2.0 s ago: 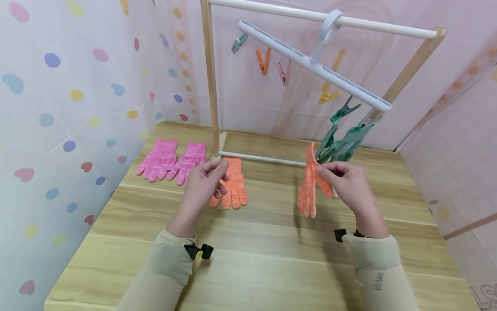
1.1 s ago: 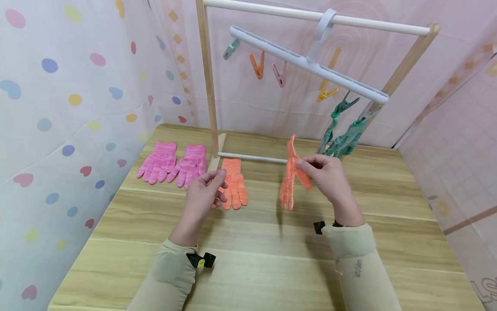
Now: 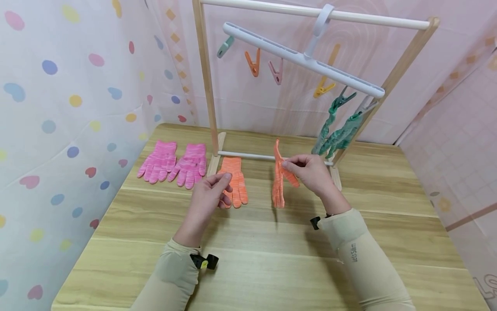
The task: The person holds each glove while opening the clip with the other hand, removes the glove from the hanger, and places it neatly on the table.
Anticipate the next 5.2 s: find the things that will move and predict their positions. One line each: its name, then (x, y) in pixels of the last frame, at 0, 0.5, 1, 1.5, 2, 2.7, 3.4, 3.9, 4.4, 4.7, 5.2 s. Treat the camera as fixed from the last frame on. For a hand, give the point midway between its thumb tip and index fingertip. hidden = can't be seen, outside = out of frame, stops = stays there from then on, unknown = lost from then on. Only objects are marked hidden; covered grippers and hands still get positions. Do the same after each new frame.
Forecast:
orange knit glove: (279, 175) (279, 178) (285, 191) (294, 196) (307, 200) (297, 198) (277, 189) (268, 185) (262, 182) stops
left hand: (220, 175) (221, 176) (220, 177) (219, 178) (220, 179) (225, 184) (227, 195) (228, 196) stops
right hand: (271, 164) (271, 167) (277, 176) (291, 184) (306, 190) (297, 190) (278, 182) (270, 180) (265, 178) (260, 176) (268, 178)

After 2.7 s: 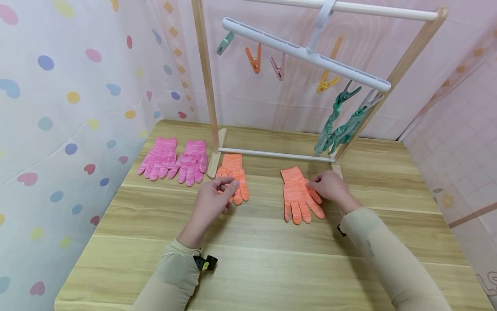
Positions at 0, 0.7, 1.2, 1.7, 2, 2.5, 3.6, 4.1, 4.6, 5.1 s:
orange knit glove: (298, 194) (278, 186) (269, 182) (263, 179) stops
left hand: (226, 180) (228, 192) (229, 193) (230, 195) (230, 196) (231, 195) (233, 199) (232, 199) (222, 195) (215, 189)
right hand: (299, 187) (280, 179) (271, 177) (266, 175) (261, 173) (269, 175) (280, 181) (284, 180) (294, 182) (302, 180)

